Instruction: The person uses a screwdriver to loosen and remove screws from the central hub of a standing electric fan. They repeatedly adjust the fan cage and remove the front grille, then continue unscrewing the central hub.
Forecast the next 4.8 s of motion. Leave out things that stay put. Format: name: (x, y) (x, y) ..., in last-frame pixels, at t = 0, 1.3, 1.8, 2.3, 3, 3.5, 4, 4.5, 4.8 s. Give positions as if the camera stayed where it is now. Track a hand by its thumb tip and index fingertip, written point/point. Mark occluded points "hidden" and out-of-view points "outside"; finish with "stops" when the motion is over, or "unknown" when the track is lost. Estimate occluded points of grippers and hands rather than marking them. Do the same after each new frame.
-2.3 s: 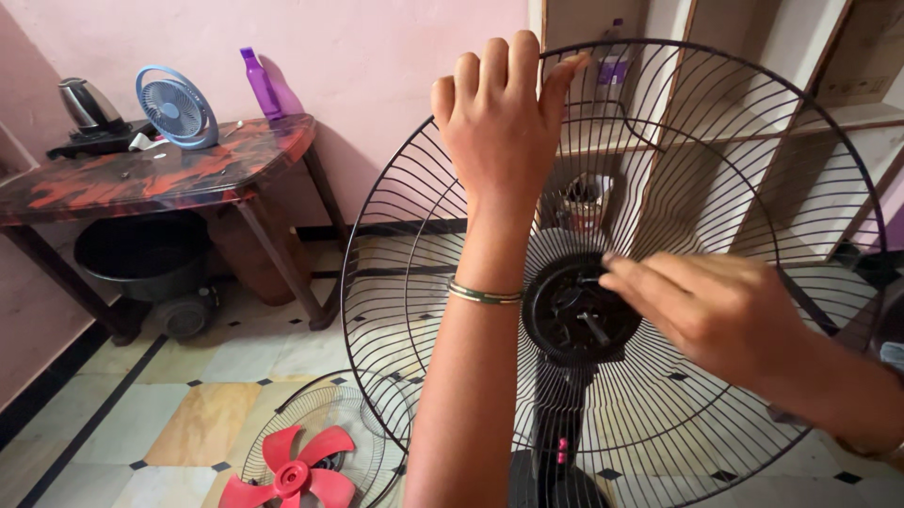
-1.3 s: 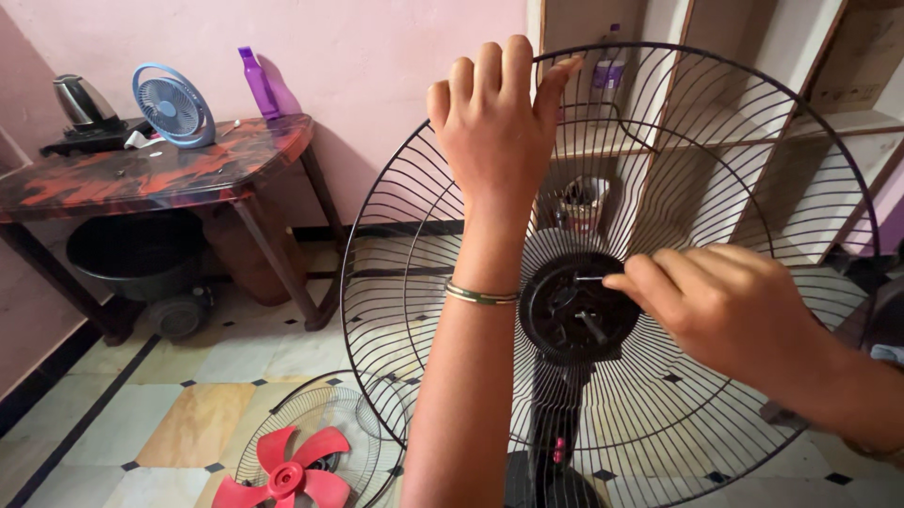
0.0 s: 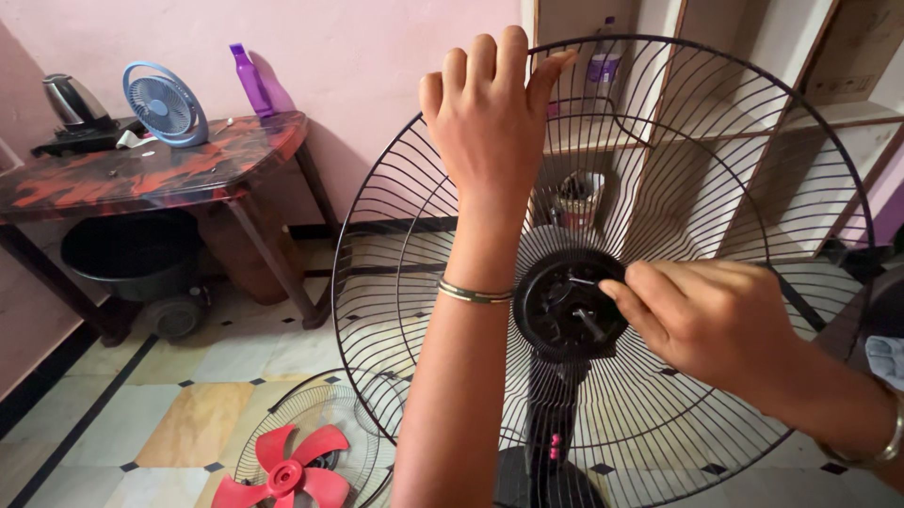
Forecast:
small black screwdriver: (599, 284) (600, 303) (587, 297) (589, 296) (588, 294) hidden hidden hidden hidden
left hand: (566, 47)/(512, 46) (595, 51)/(541, 25) (562, 50)/(508, 43) (559, 51)/(505, 60) (576, 327)/(560, 284) (563, 343)/(551, 315) (369, 374)/(378, 359) (369, 394)/(381, 379) (371, 400)/(381, 385)
right hand: (607, 287)/(656, 298) (579, 358)/(599, 323) (578, 320)/(587, 309) (585, 315)/(590, 306) (576, 328)/(593, 305) (833, 319)/(864, 305) (790, 297)/(775, 306) (811, 312)/(798, 319) (807, 319)/(795, 324)

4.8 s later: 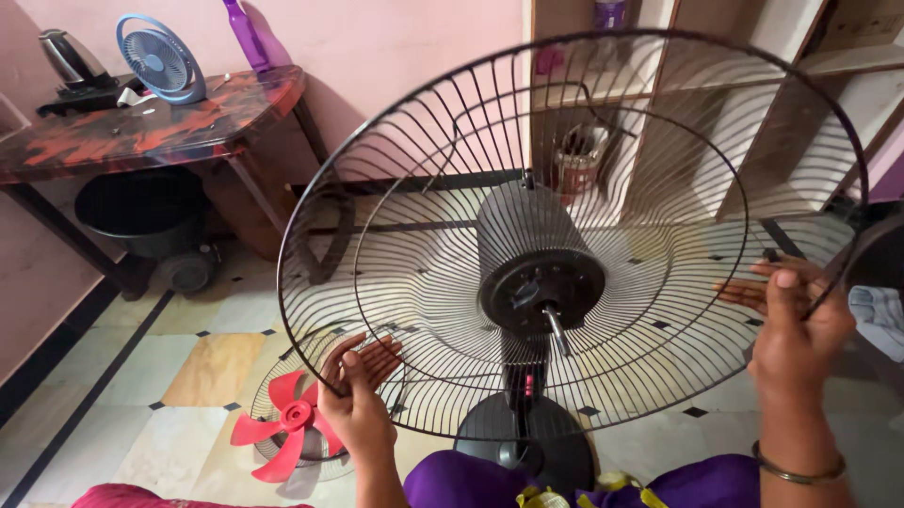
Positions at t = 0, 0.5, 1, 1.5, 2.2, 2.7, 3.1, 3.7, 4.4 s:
black wire fan cage: (554, 257) (563, 272) (567, 289) (559, 278) (561, 271) (554, 271) (538, 280) (557, 294) (536, 267)
left hand: (348, 351)/(360, 339) (357, 358)/(364, 342) (353, 371)/(358, 361) (342, 362)/(350, 348) (334, 315)/(347, 300) (340, 342)/(350, 326) (345, 371)/(354, 355) (346, 382)/(353, 369) (370, 366)/(313, 376)
right hand: (779, 275)/(767, 280) (770, 284)/(755, 284) (772, 295)/(756, 330) (754, 291)/(734, 289) (720, 320)/(697, 319) (749, 296)/(730, 295) (756, 276)/(741, 281) (760, 298)/(743, 305) (754, 276)/(735, 276)

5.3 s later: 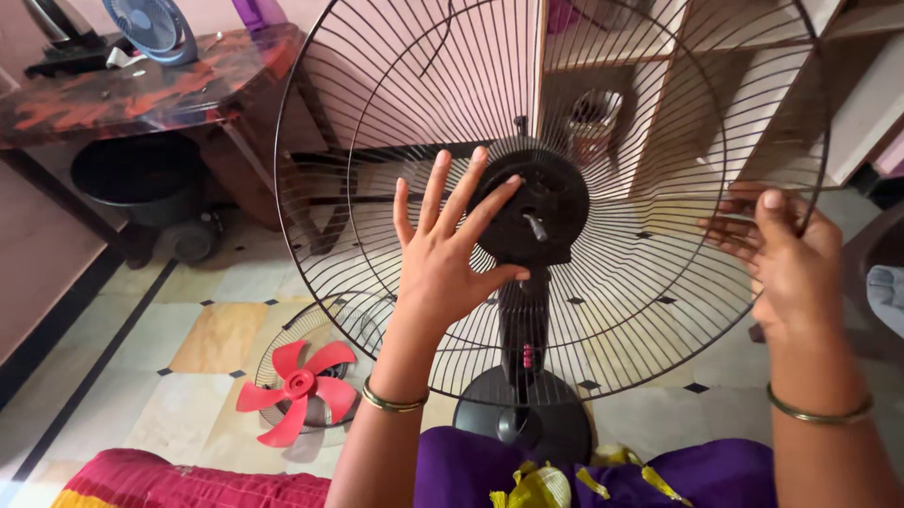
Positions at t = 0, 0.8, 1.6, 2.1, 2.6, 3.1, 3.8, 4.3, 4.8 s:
small black screwdriver: hidden hidden hidden (587, 193) (583, 193) (574, 194) (547, 195) stops
left hand: (527, 280)/(515, 183) (546, 275)/(526, 180) (548, 240)/(525, 215) (539, 243)/(519, 227) (541, 244)/(526, 224) (541, 242)/(523, 229) (545, 245)/(518, 216) (544, 245)/(518, 215) (491, 232)/(491, 198)
right hand: (765, 188)/(736, 198) (751, 172)/(724, 186) (842, 221)/(844, 209) (604, 196)/(609, 181) (604, 192)/(612, 179) (590, 199)/(596, 182) (579, 209)/(559, 198) (541, 207)/(579, 210) (552, 196)/(610, 216)

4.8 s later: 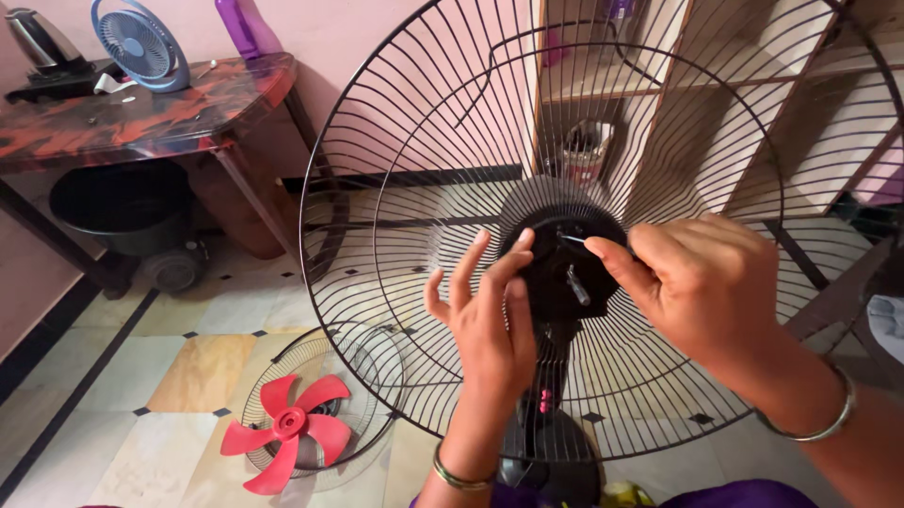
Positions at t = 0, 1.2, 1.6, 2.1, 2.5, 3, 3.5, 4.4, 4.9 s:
small black screwdriver: (585, 243) (604, 246) (593, 247) (605, 232) (598, 247) (583, 248) (606, 222) (611, 232) (631, 259)
left hand: (525, 281)/(526, 247) (510, 248)/(538, 214) (509, 251)/(538, 217) (508, 253)/(539, 221) (512, 266)/(492, 189) (514, 282)/(445, 194) (514, 280)/(455, 195) (518, 281)/(463, 197) (544, 282)/(546, 268)
right hand: (592, 247)/(654, 268) (623, 262)/(622, 248) (628, 265)/(611, 250) (633, 235)/(623, 220) (651, 265)/(621, 244) (619, 282)/(602, 253) (630, 228)/(620, 213) (630, 243)/(626, 224) (643, 273)/(657, 251)

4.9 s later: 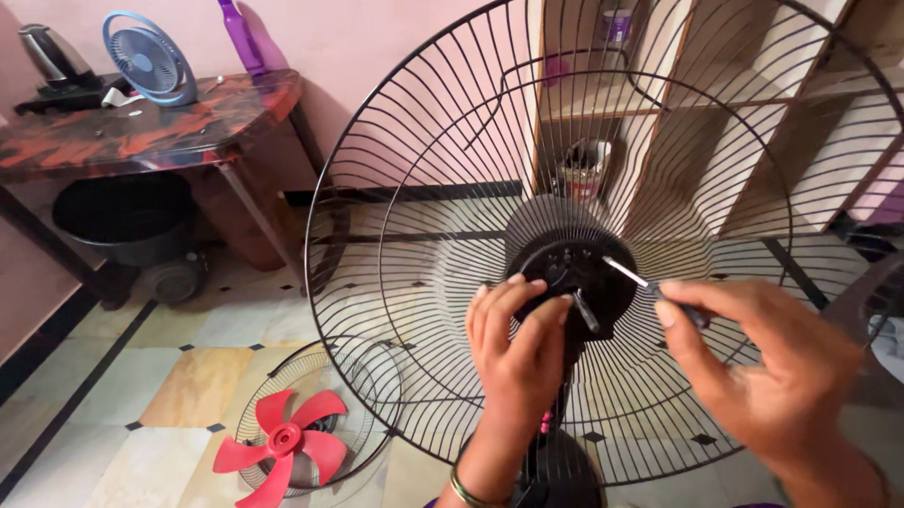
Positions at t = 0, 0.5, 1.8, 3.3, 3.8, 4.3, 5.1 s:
small black screwdriver: (654, 289) (616, 288) (617, 305) (597, 292) (601, 292) (612, 302) (610, 299)
left hand: (561, 309)/(564, 294) (589, 324)/(586, 295) (598, 292)/(597, 276) (584, 292)/(583, 276) (587, 289)/(551, 248) (592, 289)/(594, 275) (592, 294)/(582, 277)
right hand: (666, 303)/(682, 282) (640, 311)/(646, 290) (598, 313)/(637, 294) (598, 330)/(612, 303) (602, 316)/(634, 300) (608, 319)/(632, 299) (591, 319)/(639, 304)

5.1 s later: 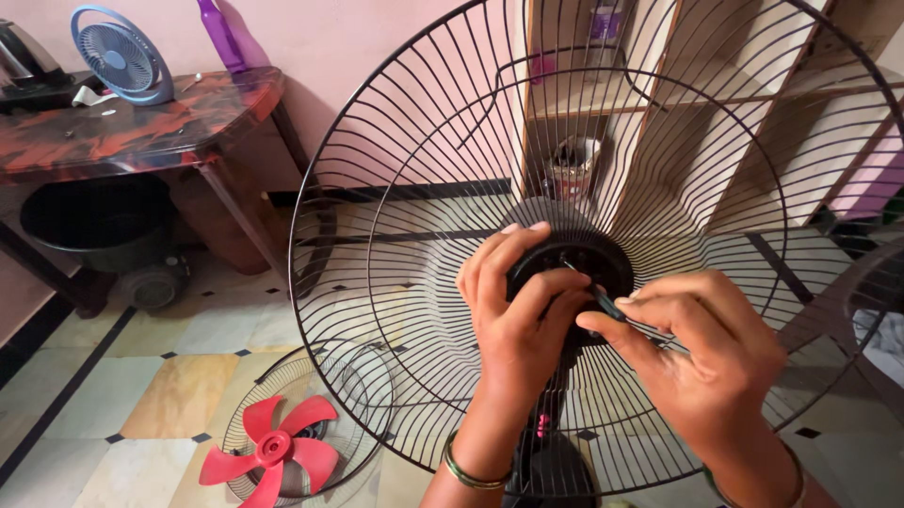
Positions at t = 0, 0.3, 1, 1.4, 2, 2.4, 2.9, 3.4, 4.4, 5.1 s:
black wire fan cage: (573, 265) (572, 267) (575, 266) (577, 266) (568, 270) (574, 281) (622, 302) (634, 356) (613, 319) (592, 336)
small black screwdriver: (603, 298) (596, 286) (619, 285) (607, 285) (636, 309) (669, 289) (686, 278) (845, 376) hidden hidden
left hand: (583, 292)/(573, 275) (583, 288)/(584, 270) (565, 293)/(542, 260) (563, 297)/(557, 277) (548, 314)/(549, 302) (560, 322)/(562, 309) (539, 285)/(493, 275) (415, 264)/(311, 241) (339, 363)/(366, 356) (354, 429)/(380, 416)
right hand: (584, 319)/(633, 303) (606, 313)/(614, 289) (635, 295)/(658, 280) (625, 298)/(635, 293) (674, 324)/(699, 325) (717, 289)/(729, 286) (726, 281)/(726, 273) (849, 357)/(851, 361) outside/(868, 321) outside

